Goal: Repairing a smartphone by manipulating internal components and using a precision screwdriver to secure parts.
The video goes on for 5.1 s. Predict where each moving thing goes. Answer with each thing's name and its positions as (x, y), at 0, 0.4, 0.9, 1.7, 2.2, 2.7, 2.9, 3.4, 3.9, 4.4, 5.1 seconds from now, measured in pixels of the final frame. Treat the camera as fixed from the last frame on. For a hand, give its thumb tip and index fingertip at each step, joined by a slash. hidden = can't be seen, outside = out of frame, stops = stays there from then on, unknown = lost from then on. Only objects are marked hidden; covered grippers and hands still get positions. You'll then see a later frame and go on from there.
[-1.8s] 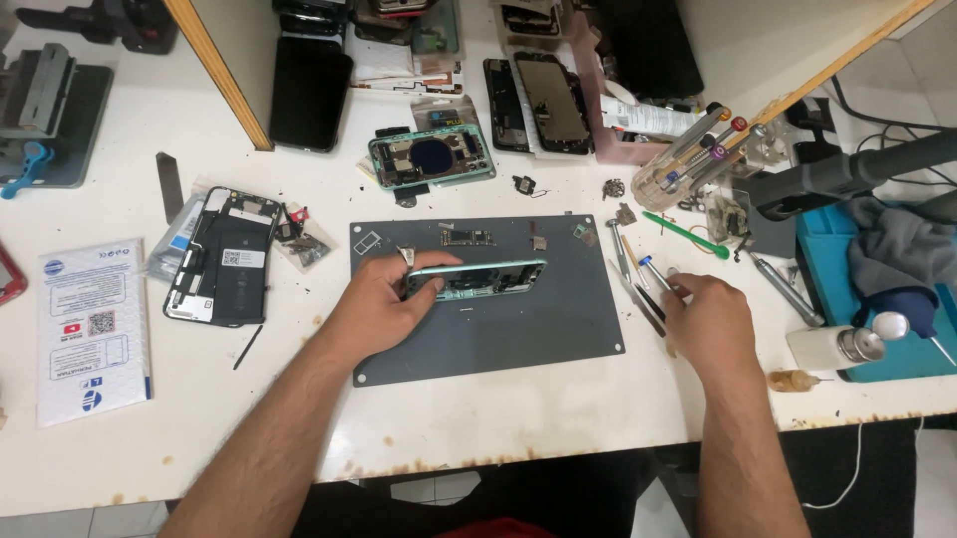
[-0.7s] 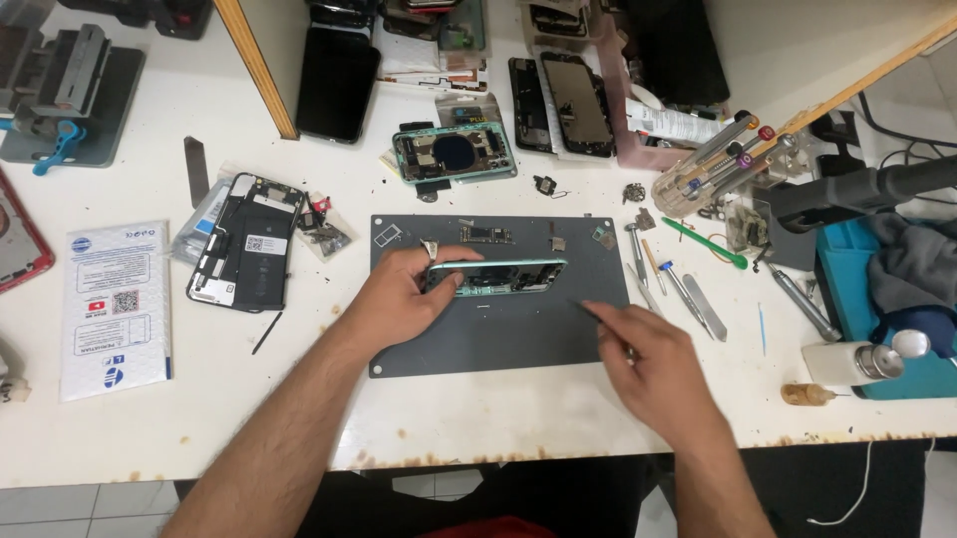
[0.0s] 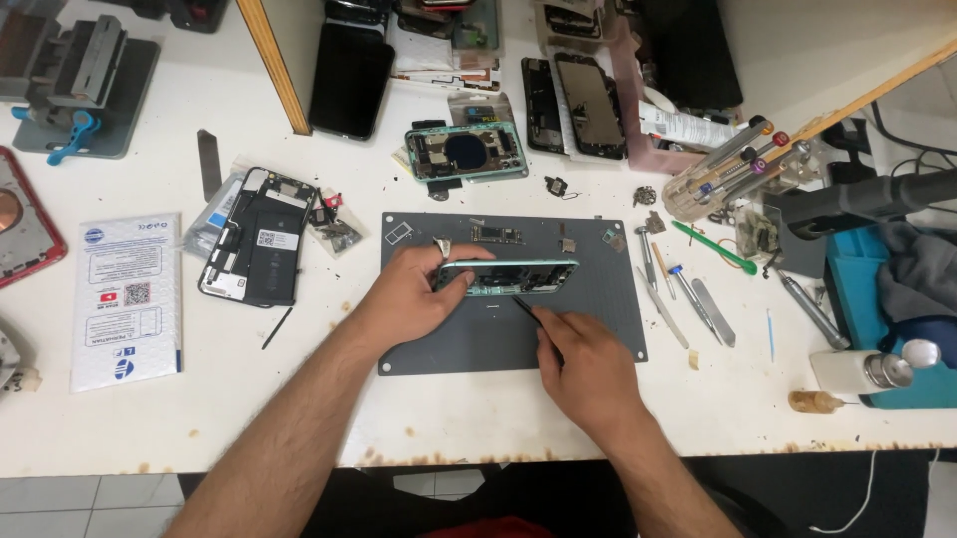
black tweezers: (541, 326) (541, 324) (539, 321) (577, 330) (580, 331) (581, 329) (578, 331) (643, 314) (667, 331) (668, 326) (662, 317)
right hand: (543, 331)/(538, 311) (542, 328)/(536, 308) (544, 330)/(535, 309) (585, 343)/(571, 322) (584, 341)/(576, 319) (582, 337)/(575, 318) (579, 338)/(572, 320) (636, 320)/(636, 302) (666, 337)/(667, 324) (667, 332)/(670, 319) (641, 300)/(645, 274)

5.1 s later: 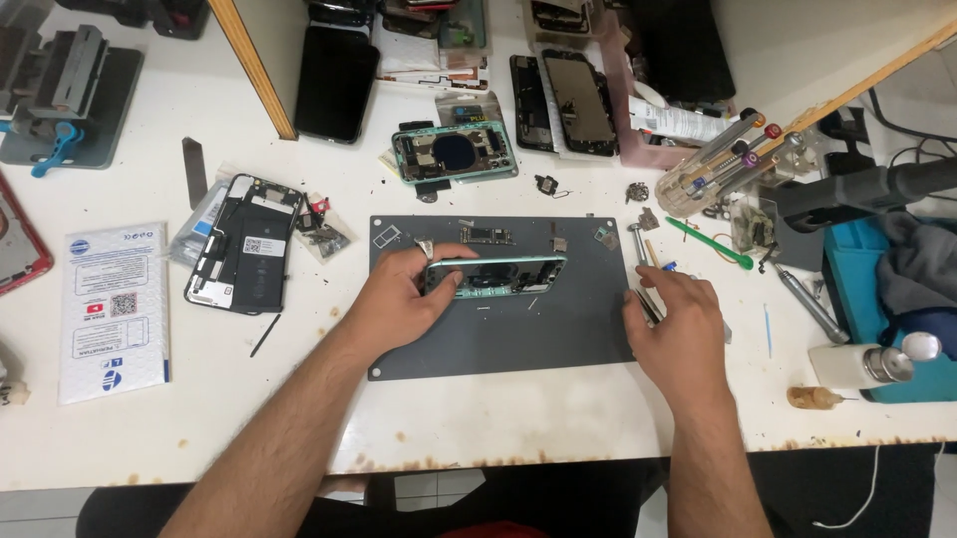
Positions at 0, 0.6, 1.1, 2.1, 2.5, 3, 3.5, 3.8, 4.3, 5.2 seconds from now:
mint green phone housing, mostly stripped: (495, 276) (484, 263) (477, 264) (350, 174) (372, 173) (444, 153) (455, 156) stops
mint green phone housing with components: (453, 152) (453, 152) (453, 152) (449, 155) (522, 194) (584, 268) (588, 267) (565, 270) (497, 256) (497, 261)
black tweezers: (655, 314) (676, 342) stops
left hand: (447, 282)/(470, 258) (437, 274)/(453, 248) (424, 263)/(434, 233) (312, 209)/(293, 180) (337, 190)/(317, 171) (414, 144)/(393, 137) (427, 159)/(389, 145) (416, 167)/(385, 152) (470, 259)/(465, 225) (457, 269)/(463, 248)
right hand: (635, 297)/(638, 270) (558, 289)/(565, 232) (520, 313)/(531, 208) (480, 192)/(461, 125) (548, 246)/(549, 157) (606, 320)/(602, 233) (600, 317)/(606, 232) (580, 315)/(583, 231) (524, 281)/(509, 219) (690, 302)/(690, 280)

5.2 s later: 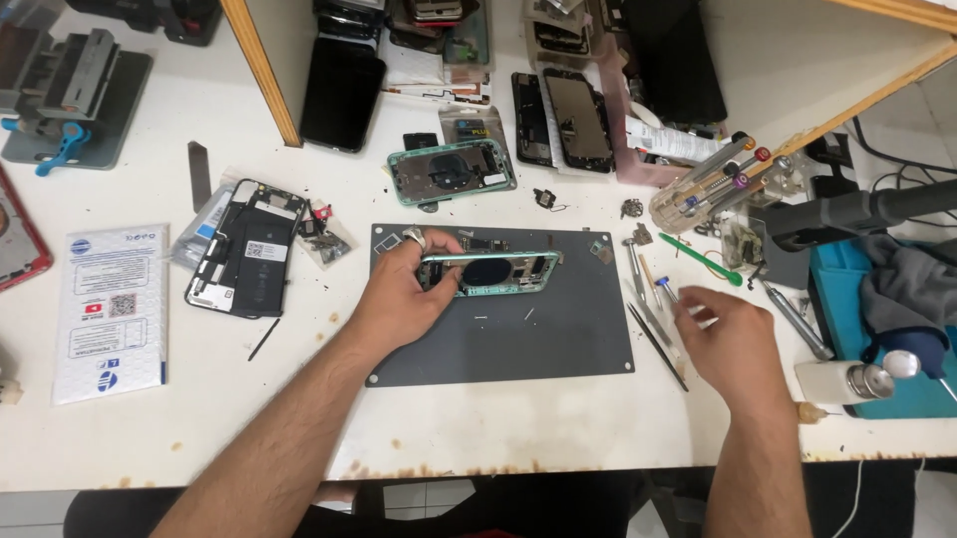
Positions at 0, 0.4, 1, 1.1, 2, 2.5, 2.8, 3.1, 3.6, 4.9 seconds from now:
black tweezers: (658, 345) (643, 329) (652, 332) (651, 331) (509, 329) (505, 329) (504, 330) (504, 330) (509, 303) (507, 301)
right hand: (676, 317)/(677, 296) (656, 334)/(661, 317) (655, 346)/(653, 327) (657, 343)/(652, 324) (530, 346)/(511, 322) (530, 347)/(509, 323) (529, 345)/(509, 322) (532, 340)/(508, 321) (535, 316)/(510, 300) (532, 313)/(507, 298)

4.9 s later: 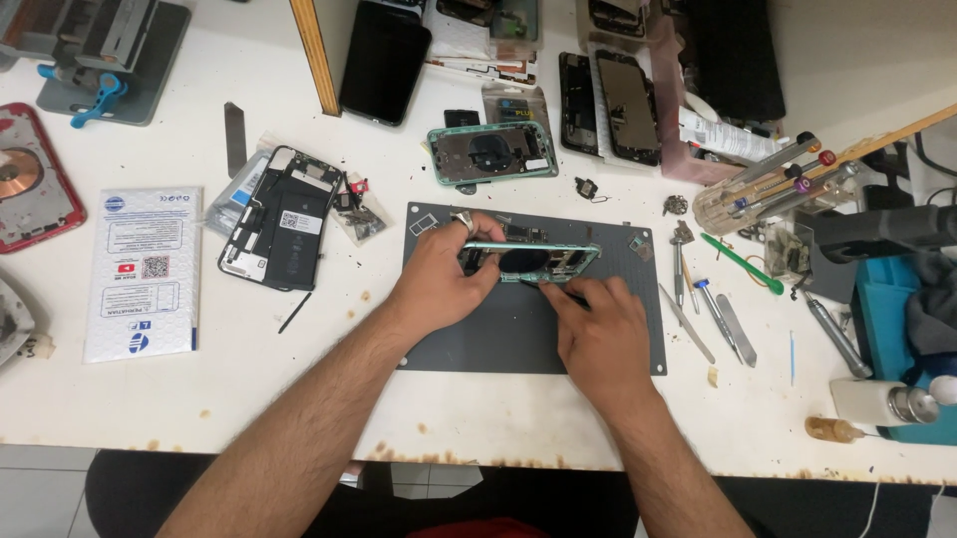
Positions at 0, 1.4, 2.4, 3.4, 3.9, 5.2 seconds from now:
black tweezers: (558, 294) (592, 282) (589, 278) (550, 294) stops
left hand: (488, 260)/(503, 241) (471, 231)/(499, 237) (496, 262)/(502, 237) stops
right hand: (567, 306)/(544, 289) (594, 290)/(589, 275) (592, 281)/(588, 267) (554, 299)/(545, 285) stops

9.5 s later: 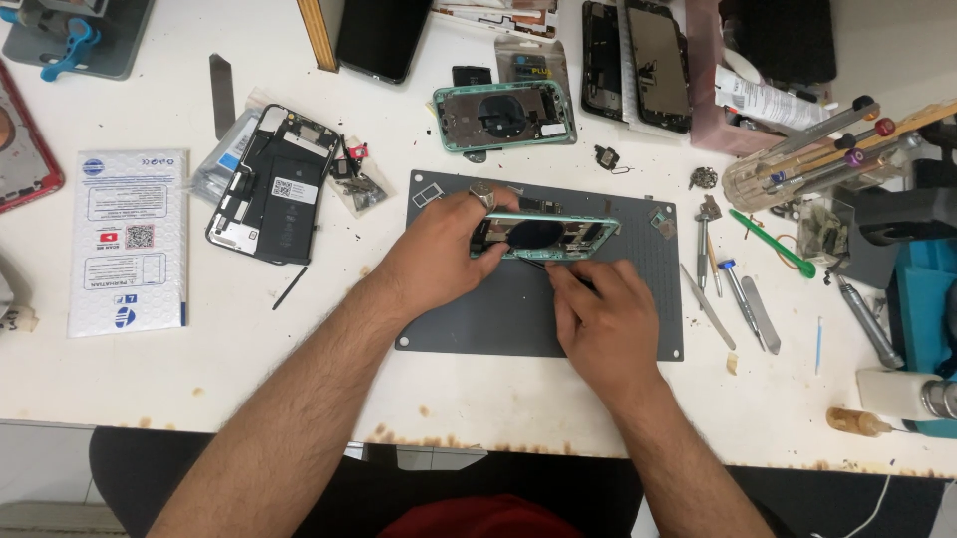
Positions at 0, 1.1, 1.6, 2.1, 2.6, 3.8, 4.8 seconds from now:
mint green phone housing, mostly stripped: (502, 115) (502, 115) (502, 115) (502, 115) (503, 111) (509, 95) (508, 99)
black tweezers: (556, 273) (553, 273) (555, 273) (669, 224) (562, 80) (563, 107) (550, 125)
right hand: (563, 279)/(548, 268) (560, 280)/(546, 265) (561, 280)/(547, 265) (613, 219)/(622, 200) (548, 151)/(546, 62) (557, 145)/(561, 53) (556, 143)/(572, 66)

